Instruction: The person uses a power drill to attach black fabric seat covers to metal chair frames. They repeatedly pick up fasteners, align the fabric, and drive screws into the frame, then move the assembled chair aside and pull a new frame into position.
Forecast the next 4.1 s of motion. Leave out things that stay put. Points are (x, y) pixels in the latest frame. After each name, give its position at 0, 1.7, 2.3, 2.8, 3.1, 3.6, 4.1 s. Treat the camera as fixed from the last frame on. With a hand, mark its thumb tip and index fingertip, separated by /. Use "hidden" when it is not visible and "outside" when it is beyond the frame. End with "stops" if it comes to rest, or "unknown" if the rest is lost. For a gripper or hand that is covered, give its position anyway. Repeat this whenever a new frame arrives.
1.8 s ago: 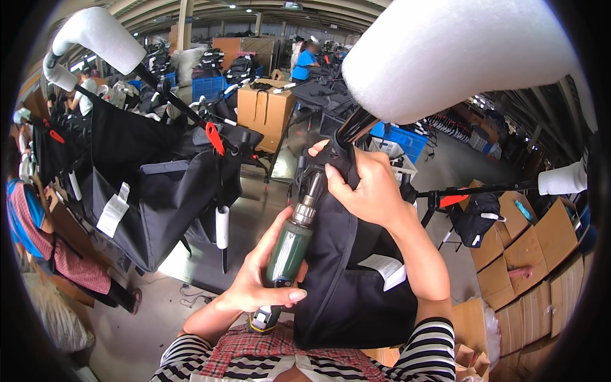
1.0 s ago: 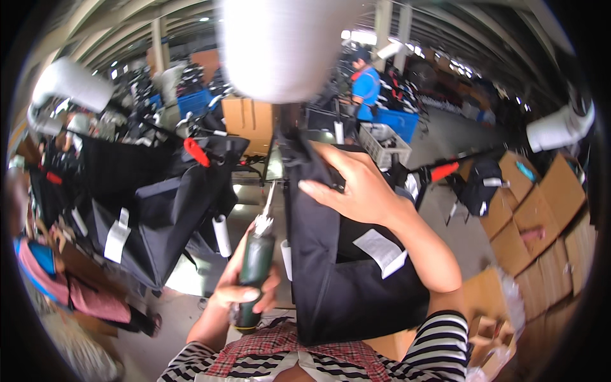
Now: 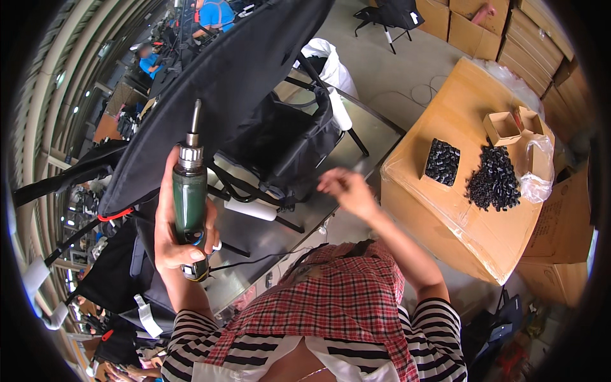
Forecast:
green power drill: (190, 201) (203, 193) (203, 197) (209, 196) (209, 192) (211, 185) (209, 185)
black stroller chair frame with fabric seat: (239, 129) (245, 120) (237, 130) (244, 133) (253, 124) (273, 116) (273, 118)
left hand: (207, 251)/(176, 150) (215, 239)/(199, 144) (216, 252)/(199, 148) (219, 248)/(205, 144) (216, 235)/(205, 141) (212, 229)/(211, 135) (214, 229)/(207, 138)
right hand: (328, 181)/(323, 181) (469, 196)/(449, 199) (309, 225)/(316, 208) (331, 195)/(326, 182) (445, 184)/(448, 173) (549, 208)/(549, 199) (562, 212)/(560, 199)

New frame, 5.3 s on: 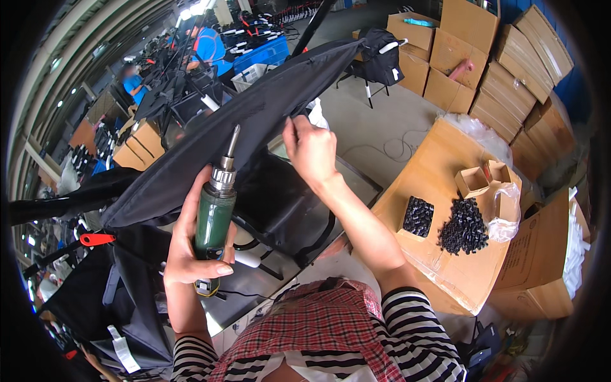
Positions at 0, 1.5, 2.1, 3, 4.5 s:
green power drill: (214, 220) (229, 225) (238, 329) hidden hidden
black stroller chair frame with fabric seat: (258, 158) (254, 148) (260, 197) (179, 241) (109, 307)
black stroller chair frame with fabric seat: hidden hidden hidden (148, 116) (176, 99)
left hand: (232, 270)/(208, 169) (246, 275)/(222, 175) (274, 328)/(278, 300) (274, 336)/(270, 324) unknown
right hand: (287, 121)/(297, 132) (308, 124)/(319, 120) (419, 131)/(422, 131) (237, 166)/(233, 178) (206, 104)/(213, 93)

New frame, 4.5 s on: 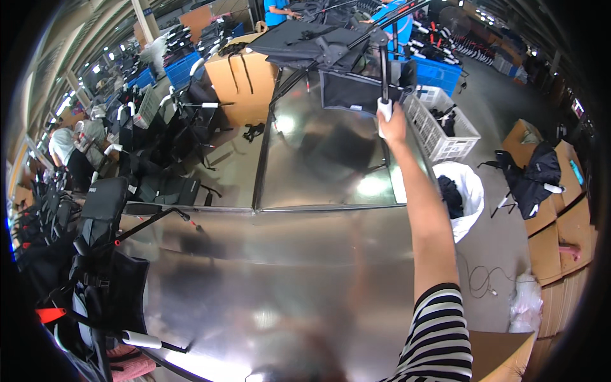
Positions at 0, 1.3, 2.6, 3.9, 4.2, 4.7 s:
black stroller chair frame with fabric seat: (334, 62) (335, 297) (373, 347) stops
right hand: (377, 110)/(396, 101) (359, 370)/(380, 351) outside unknown

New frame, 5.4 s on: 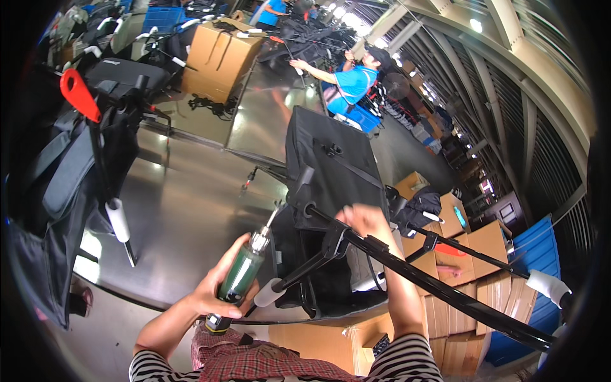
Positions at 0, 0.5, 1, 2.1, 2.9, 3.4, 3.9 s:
green power drill: (240, 276) (292, 262) (296, 258) (310, 272) outside outside (289, 373)
black stroller chair frame with fabric seat: (334, 215) (334, 215) (335, 191) (383, 187) (341, 279) (369, 311) (369, 310)
screw with black cap: (279, 203) (319, 190) (321, 180) (334, 183) outside (353, 318) (353, 276)
left hand: (246, 316)/(248, 235) (298, 299)/(291, 227) (309, 299)/(293, 218) (327, 311)/(301, 227) outside outside/(275, 348) outside/(270, 315)
right hand: (344, 212)/(340, 221) (334, 280)/(331, 277) (311, 152)/(313, 140) (360, 159)/(375, 148) (359, 343)/(351, 303) (479, 262)/(479, 250) (496, 278)/(483, 280)

